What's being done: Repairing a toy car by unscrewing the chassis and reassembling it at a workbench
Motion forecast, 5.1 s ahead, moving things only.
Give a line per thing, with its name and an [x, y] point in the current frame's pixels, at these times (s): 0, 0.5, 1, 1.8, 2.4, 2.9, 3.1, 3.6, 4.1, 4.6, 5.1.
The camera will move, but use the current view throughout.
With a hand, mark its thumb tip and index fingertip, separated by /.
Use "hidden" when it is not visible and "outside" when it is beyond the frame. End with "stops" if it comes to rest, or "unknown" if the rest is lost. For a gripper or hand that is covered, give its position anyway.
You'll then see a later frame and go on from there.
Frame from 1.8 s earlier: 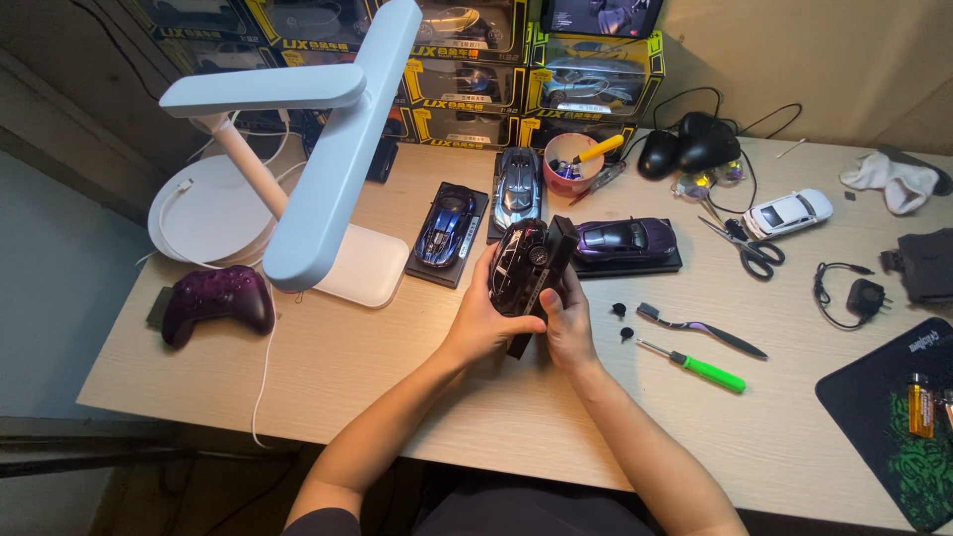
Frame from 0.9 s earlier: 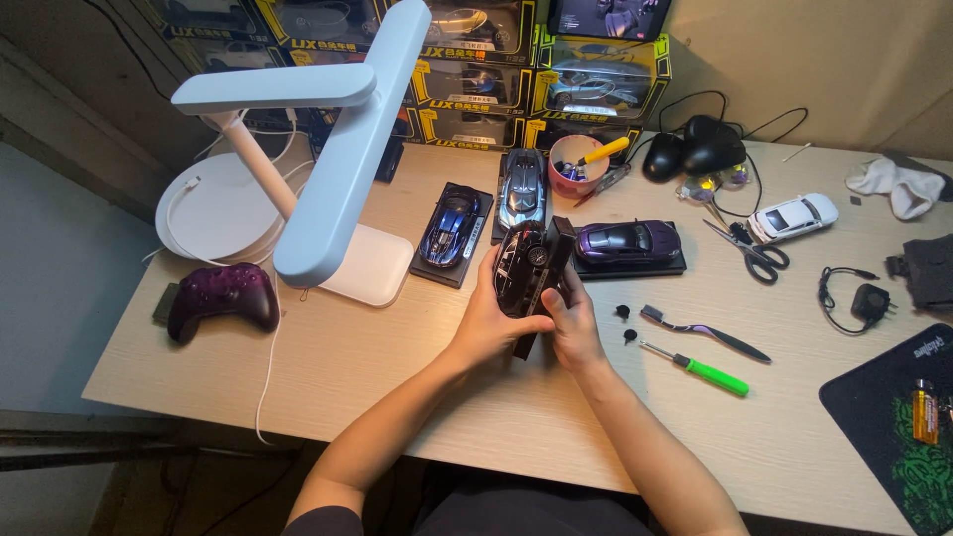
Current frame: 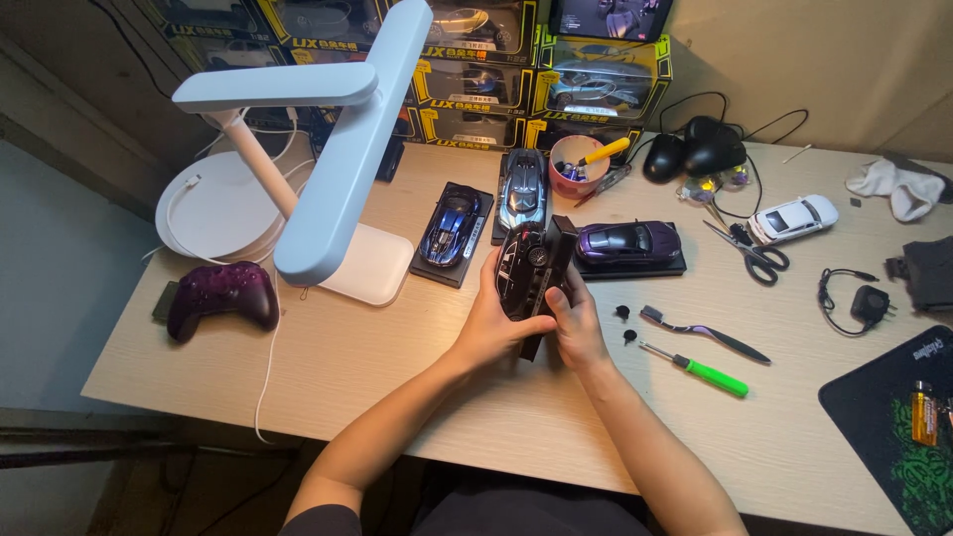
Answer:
left hand: [557, 324]/[498, 244] [562, 325]/[499, 243] [554, 322]/[496, 244] [552, 322]/[495, 243] [550, 320]/[496, 246] [551, 324]/[499, 246] [551, 324]/[501, 248] [537, 299]/[503, 246] [521, 291]/[505, 251] [548, 318]/[517, 256] [535, 306]/[520, 266]
right hand: [550, 285]/[554, 250] [550, 282]/[549, 249] [559, 281]/[548, 252] [553, 283]/[547, 249] [553, 284]/[548, 251] [554, 285]/[547, 253] [553, 288]/[547, 255] [553, 287]/[546, 256] [565, 285]/[548, 246] [574, 297]/[549, 267] [574, 295]/[549, 264]

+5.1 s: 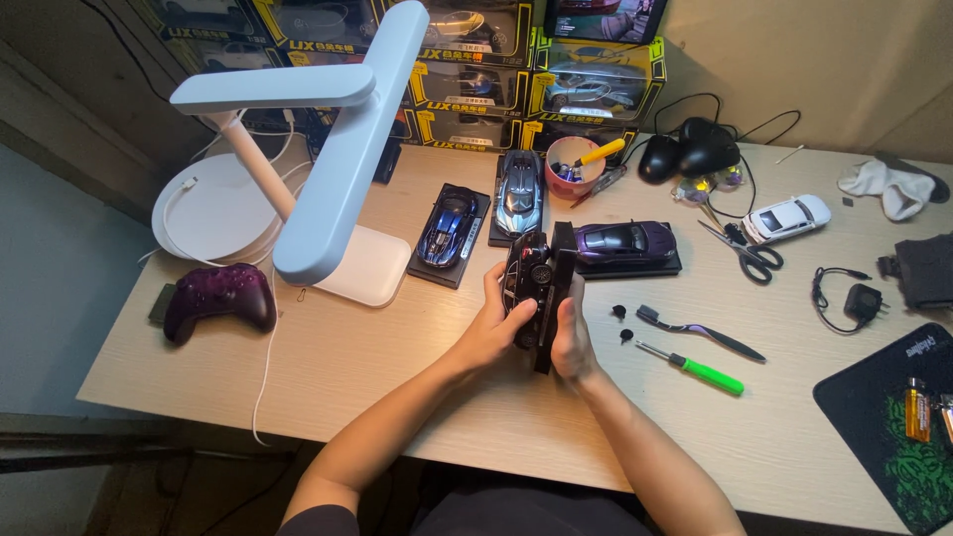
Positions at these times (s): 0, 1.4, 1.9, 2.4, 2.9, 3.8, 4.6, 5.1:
black rectangular display base: [555, 296] [559, 303] [553, 300] [546, 304] [544, 300] [486, 273] [491, 256] [482, 249]
left hand: [532, 306]/[516, 266] [558, 352]/[515, 273] [557, 342]/[512, 262] [556, 338]/[511, 261] [549, 337]/[509, 264] [456, 296]/[512, 258] [463, 270]/[504, 250] [455, 260]/[490, 236]
right hand: [570, 294]/[545, 264] [565, 317]/[523, 295] [571, 302]/[524, 271] [566, 315]/[537, 256] [562, 325]/[547, 248] [676, 275]/[636, 235] [566, 316]/[561, 313] [590, 292]/[586, 285]

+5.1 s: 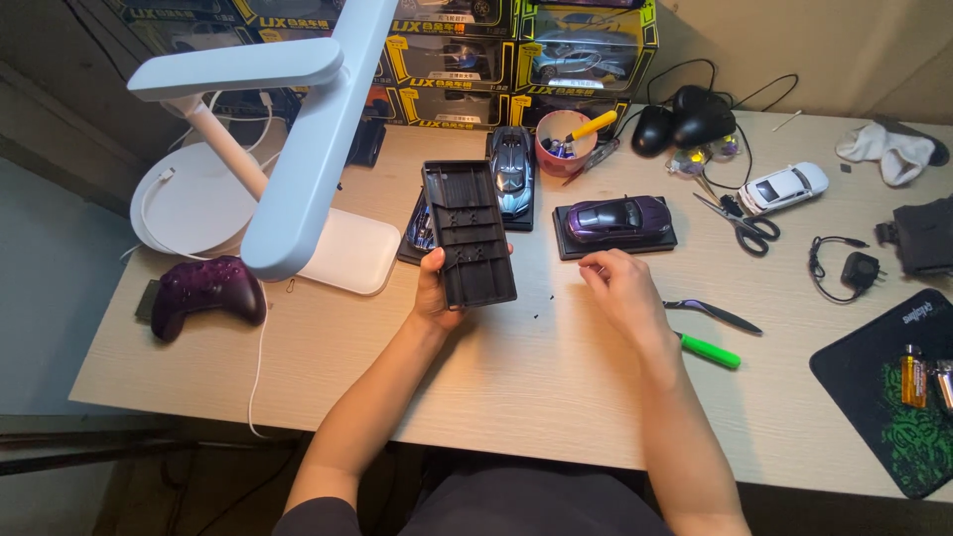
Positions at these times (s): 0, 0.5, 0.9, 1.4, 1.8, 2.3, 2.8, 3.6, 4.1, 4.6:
black toy car: hidden [492, 259] [490, 274] [475, 247] [468, 245] [466, 244] [491, 259] [535, 297] stops
black rectangular display base: [469, 234] [517, 272] [509, 282] [493, 296] [492, 295] [469, 293] stops
tiny black screw: [551, 296] [551, 296] [551, 296] [551, 296] [551, 296] [551, 296] [551, 296] [573, 250] [569, 255] [569, 258]
left hand: [445, 245]/[481, 218] [516, 314]/[468, 228] [499, 324]/[474, 249] [492, 272]/[455, 225] [436, 238]/[492, 240] [429, 234]/[489, 236] [459, 243]/[515, 253] [525, 291]/[549, 285] stops
right hand: [586, 272]/[581, 265] [541, 281]/[556, 239] [529, 290]/[545, 252] [515, 297]/[534, 261] [513, 304]/[533, 255] [575, 298]/[567, 286] [553, 298]/[555, 294] [578, 247]/[578, 247] stops

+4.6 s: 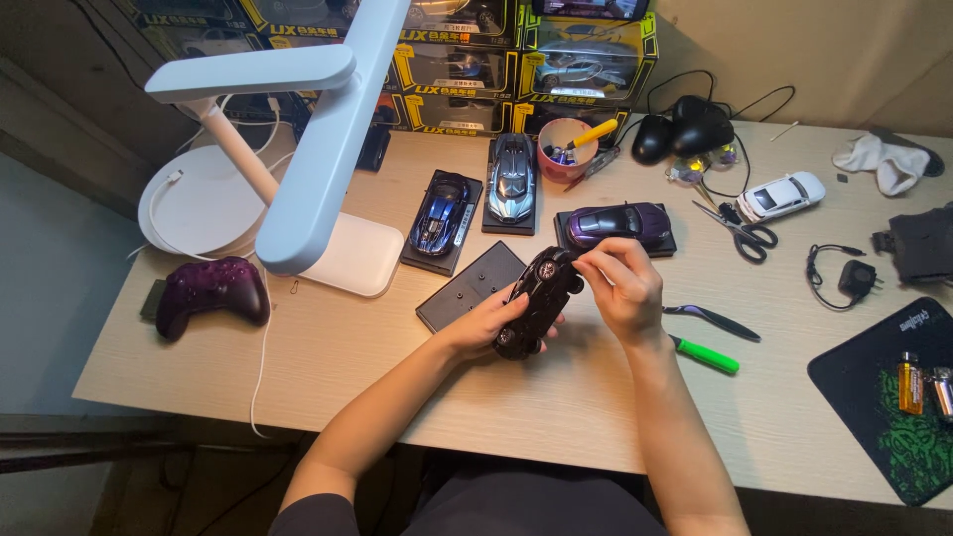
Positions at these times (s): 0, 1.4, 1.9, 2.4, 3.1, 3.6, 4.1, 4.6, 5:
black toy car: [536, 302] [536, 306] [521, 288] [470, 244] [486, 250] [488, 253] [488, 253] [481, 252] [489, 254]
tiny black screw: hidden hidden hidden [534, 314] [504, 304] [499, 304] [501, 303] hidden hidden
left hand: [530, 296]/[551, 295] [515, 278]/[561, 310] [496, 263]/[547, 285] [434, 230]/[489, 228] [456, 242]/[513, 244] [463, 250]/[511, 248] [460, 247]/[514, 246] [448, 241]/[501, 240] [458, 241]/[508, 238]
right hand: [579, 254]/[582, 259] [581, 253]/[573, 251] [603, 241]/[591, 239] [539, 320]/[533, 314] [510, 305]/[507, 300] [505, 305]/[502, 299] [504, 304]/[503, 297] [643, 324]/[641, 313] [715, 372]/[721, 354]

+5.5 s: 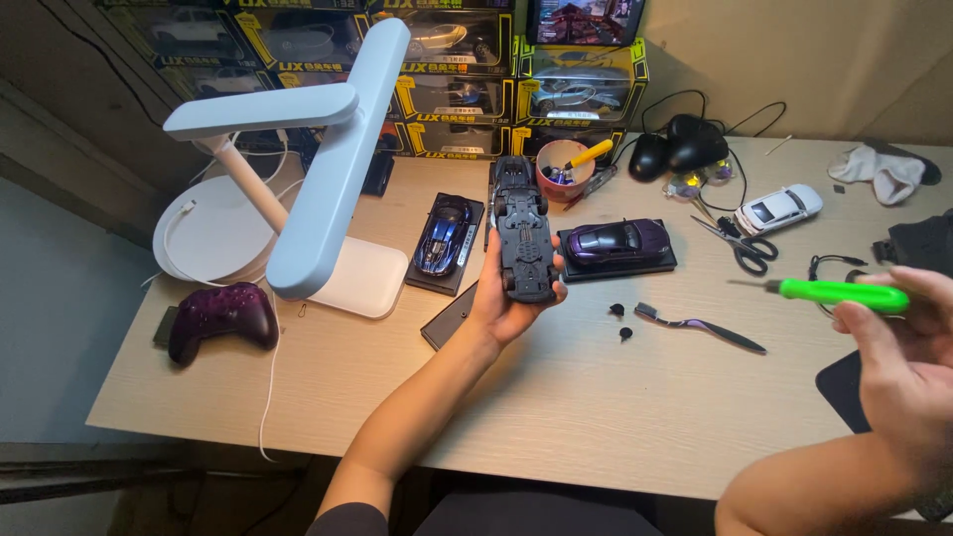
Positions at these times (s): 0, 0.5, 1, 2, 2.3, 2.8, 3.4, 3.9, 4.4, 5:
black toy car: [524, 243] [550, 226] [542, 234] [549, 244] [558, 250] [555, 250] [551, 247] stops
green-handled screwdriver: [823, 292] [668, 250] [624, 258] [622, 276] [635, 285] [634, 285] [625, 280] [629, 283] [626, 285] [623, 289]
left hand: [495, 227]/[547, 230] [532, 211]/[575, 217] [529, 222]/[572, 230] [547, 232]/[579, 241] [557, 238]/[587, 247] [554, 237]/[584, 246] [551, 235]/[579, 244] stops
right hand: [852, 301]/[895, 273] [707, 249]/[724, 228] [654, 263]/[667, 236] [634, 278]/[638, 264] [642, 266]/[660, 279] [635, 274]/[659, 276] [641, 274]/[660, 271] [637, 278]/[659, 277] [636, 277]/[669, 284] [633, 290]/[654, 276]

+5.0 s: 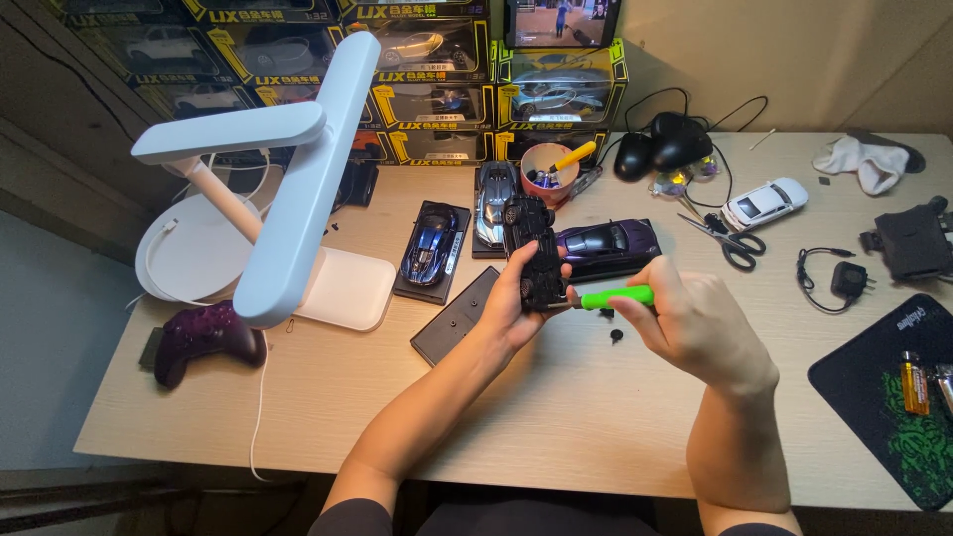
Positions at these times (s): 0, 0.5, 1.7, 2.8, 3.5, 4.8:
right hand: [618, 298]/[639, 283] [622, 284]/[660, 292] [612, 298]/[642, 291] [625, 291]/[634, 271] [621, 304]/[633, 298] [610, 318]/[639, 277]

